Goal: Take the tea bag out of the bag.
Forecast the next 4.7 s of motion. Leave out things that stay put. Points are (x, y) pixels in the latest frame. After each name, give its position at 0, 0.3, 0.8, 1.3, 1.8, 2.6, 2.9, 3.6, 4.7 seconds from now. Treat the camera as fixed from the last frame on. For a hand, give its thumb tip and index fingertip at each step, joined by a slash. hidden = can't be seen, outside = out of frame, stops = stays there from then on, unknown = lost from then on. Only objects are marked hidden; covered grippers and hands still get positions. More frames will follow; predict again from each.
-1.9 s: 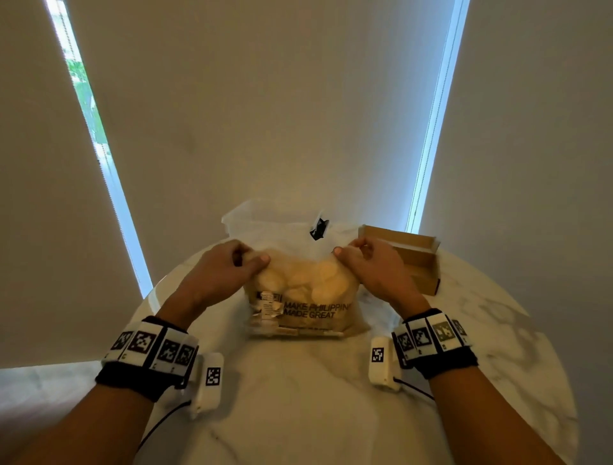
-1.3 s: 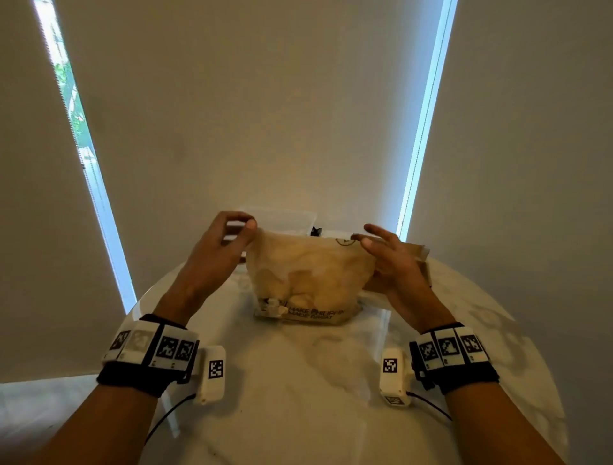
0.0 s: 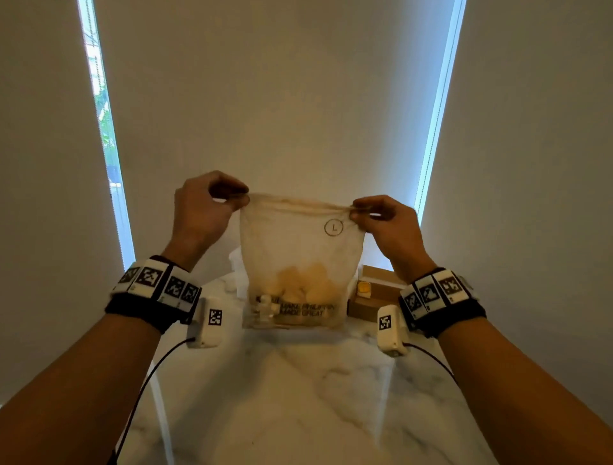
translucent printed plastic bag: (299, 264) (294, 295) (308, 303) (302, 290) (298, 289) (296, 293) (296, 294) (294, 317) (297, 323)
left hand: (249, 199)/(245, 187) (245, 261)/(245, 252) (358, 251)/(352, 243) (308, 242)/(303, 242) (255, 227)/(256, 223) (260, 256)/(286, 236) (262, 274)/(287, 230) (250, 281)/(244, 271) (273, 282)/(277, 287)
right hand: (354, 216)/(355, 203) (357, 264)/(349, 253) (364, 258)/(358, 253) (375, 251)/(372, 248) (375, 250)/(372, 249) (319, 245)/(322, 242) (338, 283)/(330, 241) (346, 282)/(339, 274) (345, 302)/(327, 300)

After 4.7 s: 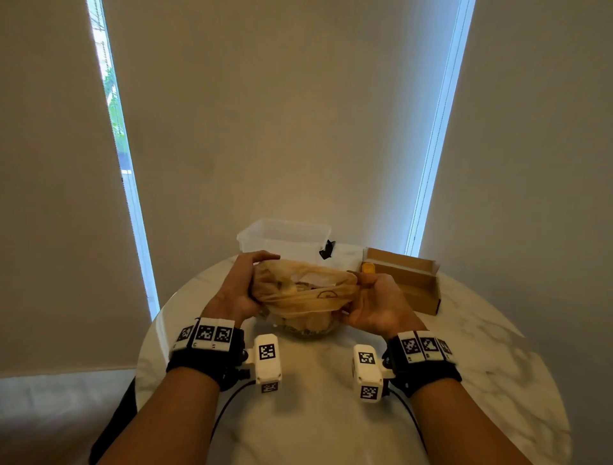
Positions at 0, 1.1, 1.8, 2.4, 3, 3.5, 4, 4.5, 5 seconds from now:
translucent printed plastic bag: (303, 297) (314, 298) (317, 292) (324, 291) (335, 301) (328, 299) (323, 293) (304, 273) (304, 273)
bunch of beige tea bags: hidden hidden hidden (320, 281) (336, 290) (331, 288) (336, 253) (362, 308) (383, 326)
left hand: (279, 259)/(283, 263) (284, 261)/(284, 279) (285, 262)/(291, 275) (288, 270)/(299, 269) (335, 289)/(351, 274) (324, 287)/(328, 281) (335, 243)/(332, 236) (368, 298)/(365, 288) (388, 319)/(382, 304)
right hand: (349, 278)/(331, 277) (341, 275)/(337, 287) (343, 273)/(339, 278) (353, 280)/(347, 274) (351, 301)/(344, 273) (352, 299)/(347, 288) (355, 290)/(349, 288) (390, 268)/(368, 278) (389, 279)/(383, 287)

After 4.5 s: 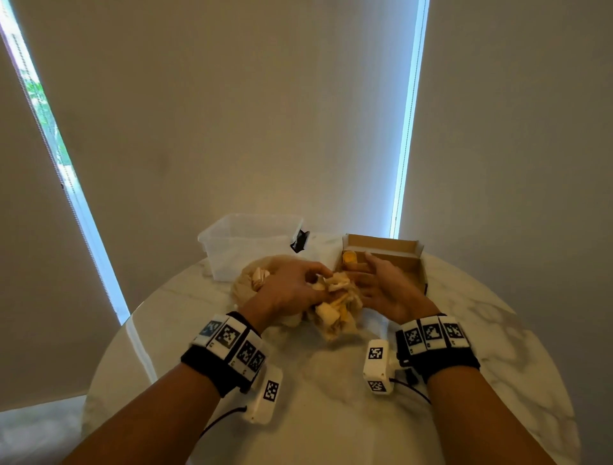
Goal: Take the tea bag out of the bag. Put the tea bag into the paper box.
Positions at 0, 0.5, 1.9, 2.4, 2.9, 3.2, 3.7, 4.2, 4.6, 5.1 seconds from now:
bunch of beige tea bags: (335, 305) (361, 321) (340, 313) (350, 309) stops
pale square tea bag: hidden hidden hidden hidden hidden hidden (362, 267) (337, 270) (342, 263) (341, 262)
left hand: (342, 292)/(339, 281) (365, 312)/(359, 295) (332, 270)/(333, 284) (299, 235)/(328, 278) (314, 245)/(329, 275) (336, 287)/(331, 311) (352, 263)/(346, 256) (327, 258)/(332, 261) (328, 262)/(326, 250) (326, 269)/(333, 252)
right hand: (365, 255)/(342, 269) (365, 267)/(360, 276) (358, 300)/(351, 283) (306, 339)/(300, 328) (351, 293)/(345, 285) (378, 305)/(385, 295) (366, 247)/(363, 248) (338, 275)/(342, 257) (344, 273)/(355, 248) (347, 276)/(344, 253)

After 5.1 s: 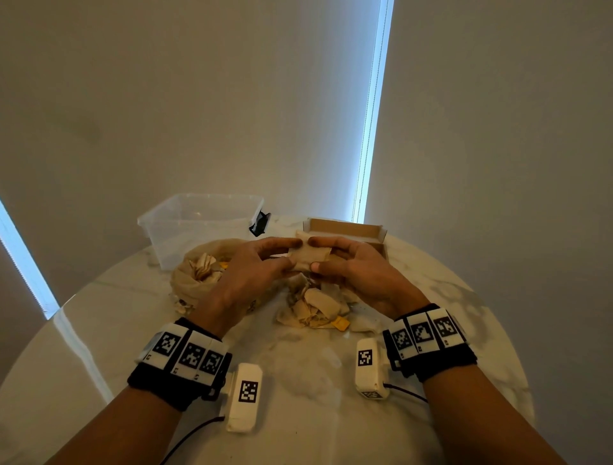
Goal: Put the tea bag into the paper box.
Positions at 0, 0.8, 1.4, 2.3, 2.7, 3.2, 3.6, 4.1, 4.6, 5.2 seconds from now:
translucent printed plastic bag: (202, 272) (202, 272) (202, 272) (202, 272) (202, 272) (202, 272) (202, 272) (202, 272) (202, 272) (219, 302)
bunch of beige tea bags: hidden hidden hidden hidden hidden hidden hidden hidden (229, 272) (214, 282)
pale square tea bag: (308, 253) (356, 244) (356, 257) (372, 269) (369, 272) stops
left hand: (292, 261)/(300, 243) (325, 262)/(325, 248) (336, 289)/(333, 277) (336, 294)/(330, 282) (337, 294)/(331, 284) (390, 304)/(374, 284) (371, 297)/(372, 280) (317, 239)/(322, 236) (211, 279)/(218, 271) (201, 292)/(209, 258)
right hand: (315, 268)/(312, 243) (362, 248)/(362, 242) (361, 263)/(353, 246) (363, 257)/(361, 248) (369, 265)/(361, 259) (379, 285)/(376, 270) (392, 280)/(385, 272) (341, 287)/(330, 269) (246, 266)/(238, 258) (224, 287)/(221, 272)

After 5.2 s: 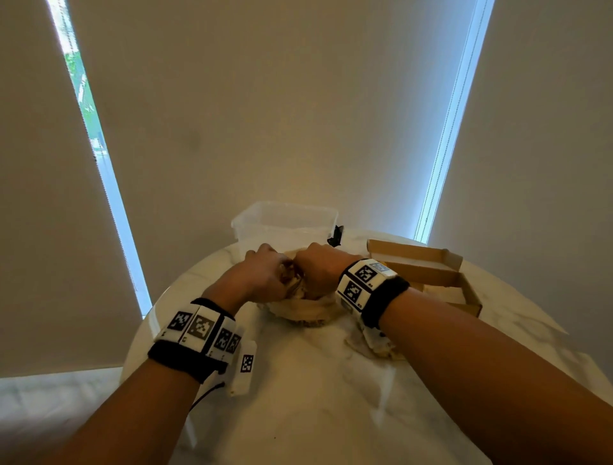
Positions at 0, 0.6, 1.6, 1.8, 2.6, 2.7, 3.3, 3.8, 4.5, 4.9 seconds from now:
translucent printed plastic bag: (303, 301) (299, 287) (274, 277) stops
bunch of beige tea bags: (295, 282) (308, 255) (380, 325) (382, 325) (374, 322) stops
small cream tea bag: hidden (314, 260) (390, 310) (395, 305) (413, 253) (405, 256) (435, 247) (412, 282) (400, 256) (381, 274)
left hand: (286, 290)/(292, 259) (283, 282)/(268, 271) (381, 320)/(373, 294) (365, 304)/(365, 297) (386, 256)/(386, 263) (381, 255)/(381, 264) (400, 226)/(393, 212) (395, 265)/(391, 265) (367, 253)/(366, 243) (364, 256)/(364, 246)
right hand: (304, 288)/(301, 274) (313, 244)/(313, 235) (383, 292)/(379, 285) (392, 286)/(380, 281) (441, 241)/(439, 228) (434, 244)/(434, 227) (421, 253)/(413, 247) (404, 261)/(404, 242) (401, 246)/(391, 240) (381, 266)/(376, 260)

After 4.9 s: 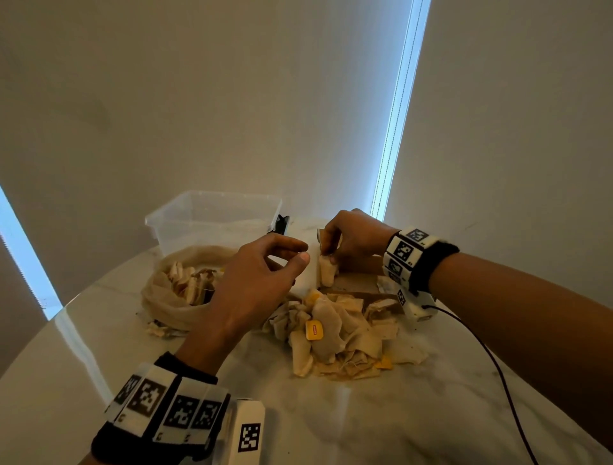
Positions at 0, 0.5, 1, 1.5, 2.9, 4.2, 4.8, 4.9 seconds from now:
beige tea bag with yellow tag: (328, 324) (328, 324) (328, 324) (330, 303) (316, 259) (331, 243) (348, 277) (345, 279)
left hand: (305, 252)/(305, 240) (304, 254)/(305, 243) (304, 253)/(304, 242) (324, 227)/(327, 228) (310, 254)/(306, 242) (298, 259)/(303, 236) (299, 259)/(307, 241) (300, 258)/(308, 242)
right hand: (331, 259)/(324, 253) (329, 253)/(323, 250) (335, 225)/(331, 218) (326, 281)/(334, 288) (331, 255)/(324, 245) (343, 256)/(343, 229) (357, 282)/(353, 267) (354, 286)/(353, 275)

